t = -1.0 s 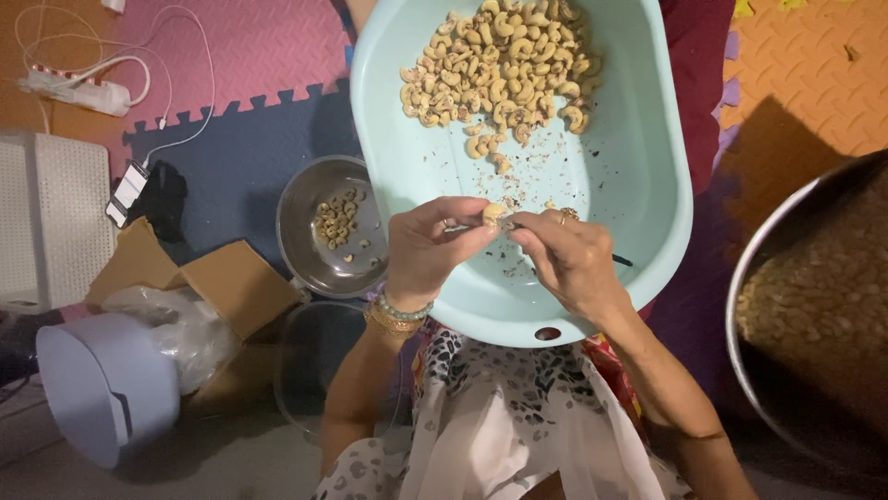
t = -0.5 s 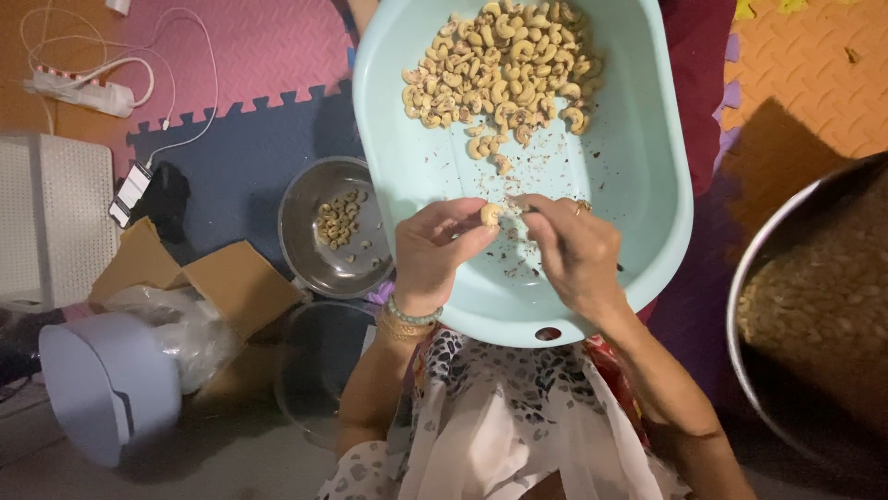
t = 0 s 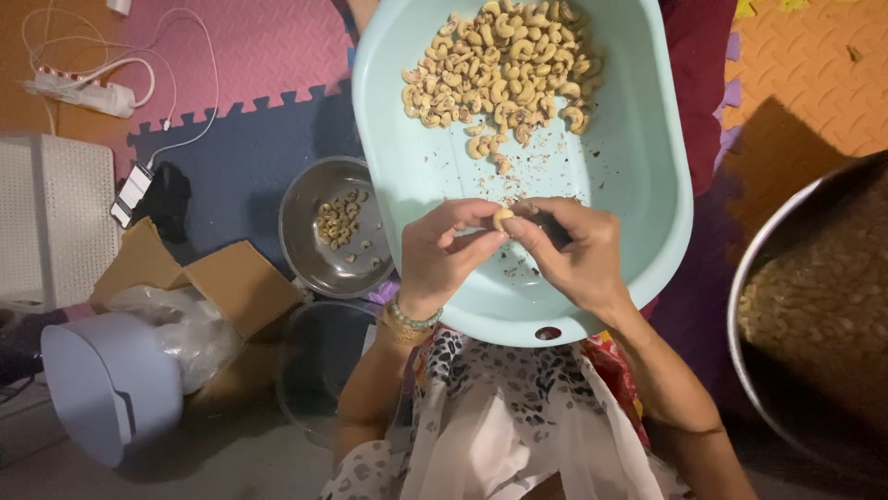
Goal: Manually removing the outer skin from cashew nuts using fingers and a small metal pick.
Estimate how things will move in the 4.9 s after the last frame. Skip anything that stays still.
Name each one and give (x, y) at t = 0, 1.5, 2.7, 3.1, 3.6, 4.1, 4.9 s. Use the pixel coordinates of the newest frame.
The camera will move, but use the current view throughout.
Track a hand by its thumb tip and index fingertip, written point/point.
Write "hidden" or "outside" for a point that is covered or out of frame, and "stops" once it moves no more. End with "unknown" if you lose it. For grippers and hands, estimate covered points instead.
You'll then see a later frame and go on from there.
pale cashew nut: (502, 217) (484, 215) (487, 210) (487, 206) (492, 202) (490, 206) (487, 210)
left hand: (504, 236)/(494, 206) (486, 237)/(477, 207) (479, 234)/(478, 204) (485, 227)/(480, 196) (488, 216)/(482, 194) (491, 224)/(479, 202) (483, 220)/(481, 195)
right hand: (506, 224)/(510, 207) (512, 227)/(511, 216) (521, 220)/(505, 227) (525, 217)/(508, 219) (517, 221)/(510, 214) stops

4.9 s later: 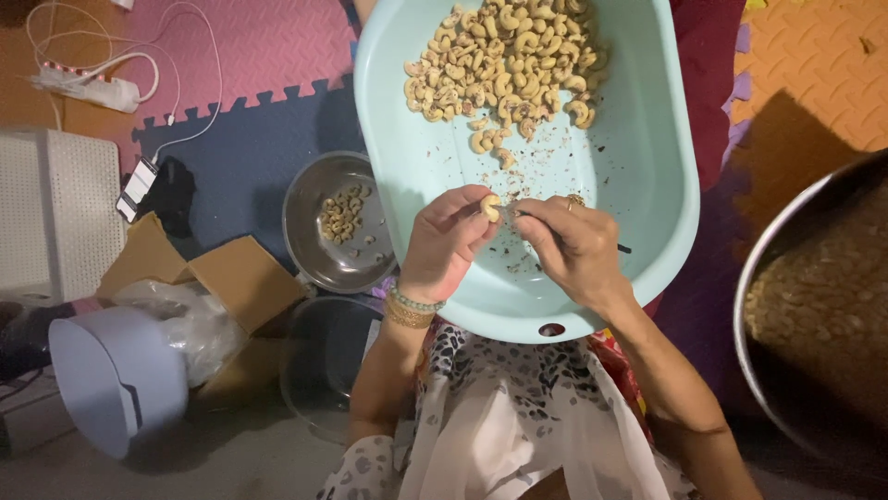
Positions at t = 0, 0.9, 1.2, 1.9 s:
small metal pick with black handle: (565, 228) (578, 214) (572, 223) (560, 223)
left hand: (486, 217)/(484, 192) (483, 212)/(485, 193) (489, 213)/(501, 193) (487, 205)/(503, 186)
right hand: (522, 218)/(513, 209) (547, 192)/(536, 188) (541, 202)/(531, 201) (534, 211)/(520, 217)

